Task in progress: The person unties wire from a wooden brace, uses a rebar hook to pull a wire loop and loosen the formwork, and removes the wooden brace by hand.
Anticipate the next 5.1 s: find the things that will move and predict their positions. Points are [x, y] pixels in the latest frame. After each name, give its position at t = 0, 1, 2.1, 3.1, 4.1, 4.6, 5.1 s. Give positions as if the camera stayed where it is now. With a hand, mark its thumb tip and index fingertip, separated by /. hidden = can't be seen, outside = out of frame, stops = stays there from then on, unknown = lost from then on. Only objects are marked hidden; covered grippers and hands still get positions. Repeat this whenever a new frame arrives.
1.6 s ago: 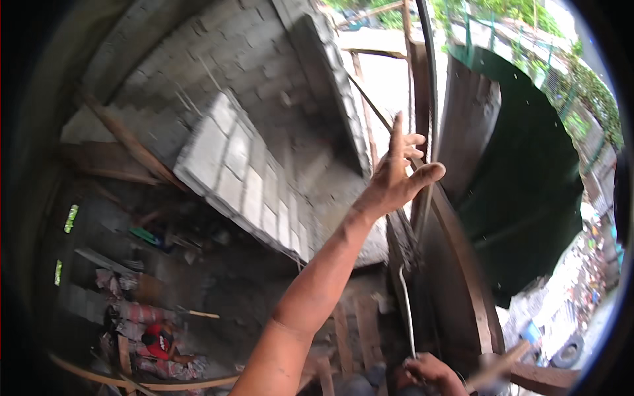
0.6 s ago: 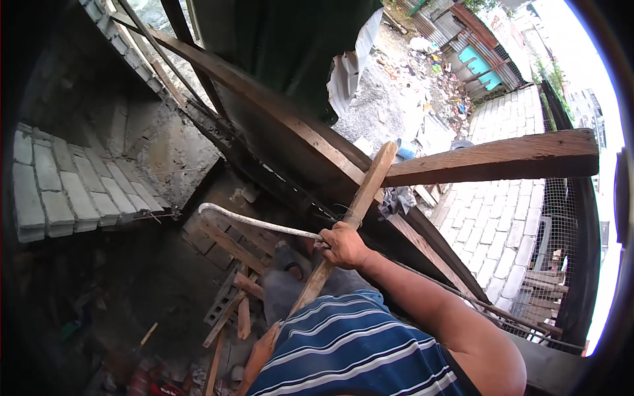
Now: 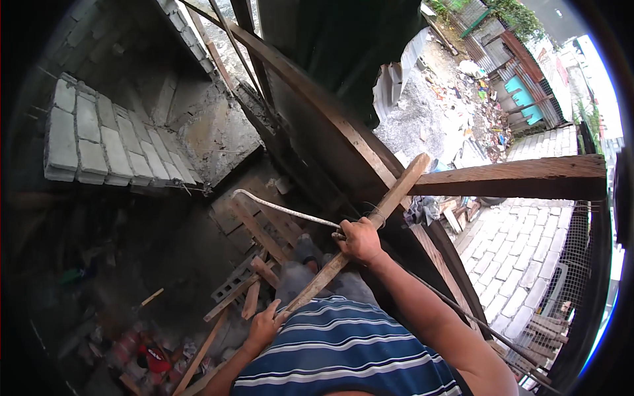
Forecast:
bent rebar hook tool: [300, 215] [298, 207] [296, 204] [356, 166] [350, 161] [373, 155] [370, 153]
left hand: [288, 314]/[278, 299] [278, 305]/[269, 296] [275, 301]/[268, 294] [366, 209]/[367, 194] [369, 208]/[363, 197] [368, 207]/[358, 185] [371, 210]/[359, 192]
right hand: [335, 238]/[347, 235] [330, 236]/[335, 226] [327, 232]/[332, 223] [373, 210]/[378, 208] [364, 203]/[367, 200] [377, 199]/[375, 194] [382, 199]/[382, 193]

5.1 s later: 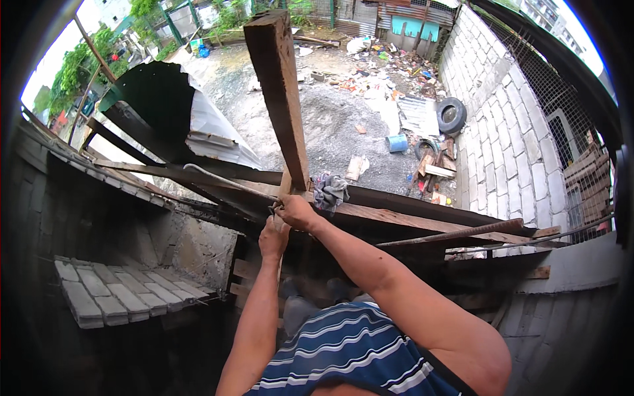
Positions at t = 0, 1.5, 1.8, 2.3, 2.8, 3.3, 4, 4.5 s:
bent rebar hook tool: [243, 188] [187, 235] [191, 244] [205, 227] [197, 244] [203, 245] [226, 250] [227, 265]
thin tie wire: hidden hidden [226, 259] [228, 266] [231, 265] [233, 265] [251, 265] [244, 266]
left hand: [288, 223]/[273, 218] [272, 242]/[240, 228] [225, 258]/[211, 248] [210, 265]/[213, 256] [209, 260]/[217, 259] [216, 260]/[220, 259] [284, 355]/[256, 339] [275, 364]/[255, 361]
right hand: [277, 210]/[278, 206] [243, 244]/[244, 240] [233, 260]/[236, 250] [237, 263]/[244, 261] [237, 264]/[247, 261] [244, 264]/[252, 262] [254, 262]/[260, 260] [257, 267]/[265, 263]

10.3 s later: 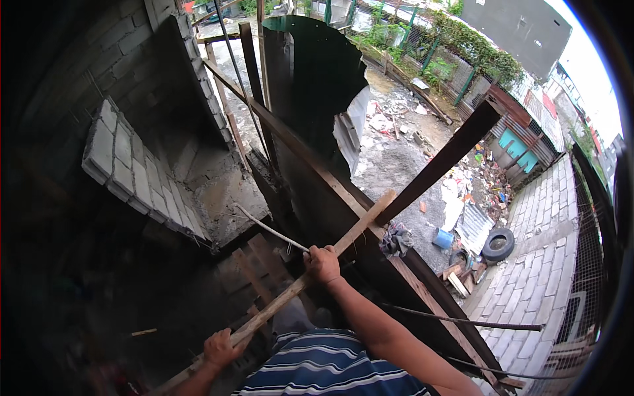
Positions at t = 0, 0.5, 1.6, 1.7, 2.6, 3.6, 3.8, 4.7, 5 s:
bent rebar hook tool: [283, 238] [287, 240] [289, 246] [289, 246] [285, 209] [286, 208] [290, 209] [300, 213] [296, 213]
thin tie wire: [287, 251] [294, 252] hidden hidden [275, 228] [279, 209] [279, 213] [267, 195] [269, 191]
left hand: [245, 343]/[229, 332] [249, 351]/[233, 334] [275, 183]/[265, 177] [275, 184]/[265, 180] [263, 216]/[270, 220] [276, 209]/[283, 211] [276, 211]/[281, 212] [270, 199]/[269, 198] [272, 192]/[272, 192]
right hand: [305, 254]/[312, 257] [307, 258]/[315, 259] [315, 262]/[320, 261] [315, 263]/[321, 262] [289, 229]/[296, 229] [281, 216]/[282, 217] [287, 214]/[288, 217] [299, 217]/[299, 222] [295, 217]/[293, 224]

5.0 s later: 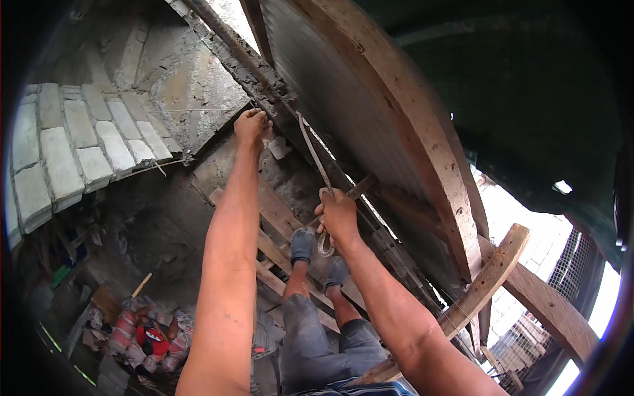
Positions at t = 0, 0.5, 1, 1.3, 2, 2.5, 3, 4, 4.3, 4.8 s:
bent rebar hook tool: [323, 175] [328, 173] [339, 166] [341, 168] [341, 169] [341, 166] [341, 165] [302, 178] [306, 177] [309, 176]
thin tie wire: [257, 109] [259, 96] [264, 101] [265, 100] [257, 92] [259, 93] [259, 94] [260, 97] [260, 96] [270, 102]
left hand: [264, 111]/[263, 109] [263, 99]/[262, 99] [266, 100]/[266, 101] [263, 98]/[262, 95] [263, 87]/[263, 95] [260, 94]/[260, 94] [263, 100]/[265, 102] [262, 107]/[261, 107] [260, 107]/[259, 106] [273, 106]/[276, 111]
right hand: [323, 189]/[317, 197] [329, 189]/[324, 196] [343, 182]/[338, 184] [342, 184]/[339, 188] [341, 183]/[340, 192] [343, 182]/[339, 190] [342, 180]/[340, 189] [298, 193]/[305, 198] [304, 193]/[312, 197] [302, 182]/[302, 192]

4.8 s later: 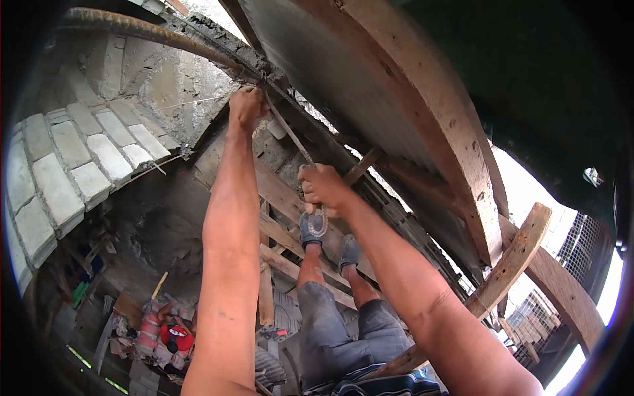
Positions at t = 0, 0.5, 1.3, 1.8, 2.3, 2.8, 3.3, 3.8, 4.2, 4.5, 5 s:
bent rebar hook tool: [307, 158] [316, 151] [315, 155] [321, 154] [282, 162] [315, 135] [340, 98] [334, 126] [330, 144] [327, 145] [337, 128]
left hand: [259, 88]/[264, 93] [260, 88]/[265, 90] [271, 77]/[270, 85] [271, 74]/[271, 80] [270, 76]/[272, 76] [263, 78]/[273, 88] [277, 80]/[273, 87] [266, 92]/[266, 89] [266, 88]/[267, 85] [261, 90]/[252, 85] [265, 82]/[255, 81]
right hand: [300, 167]/[302, 177] [321, 151]/[320, 177] [311, 172]/[325, 170] [324, 169]/[334, 171] [282, 192]/[291, 194] [327, 155]/[339, 145] [358, 107]/[376, 111] [350, 139]/[366, 144] [339, 174]/[344, 170] [330, 171]/[339, 174] [360, 148]/[363, 143]

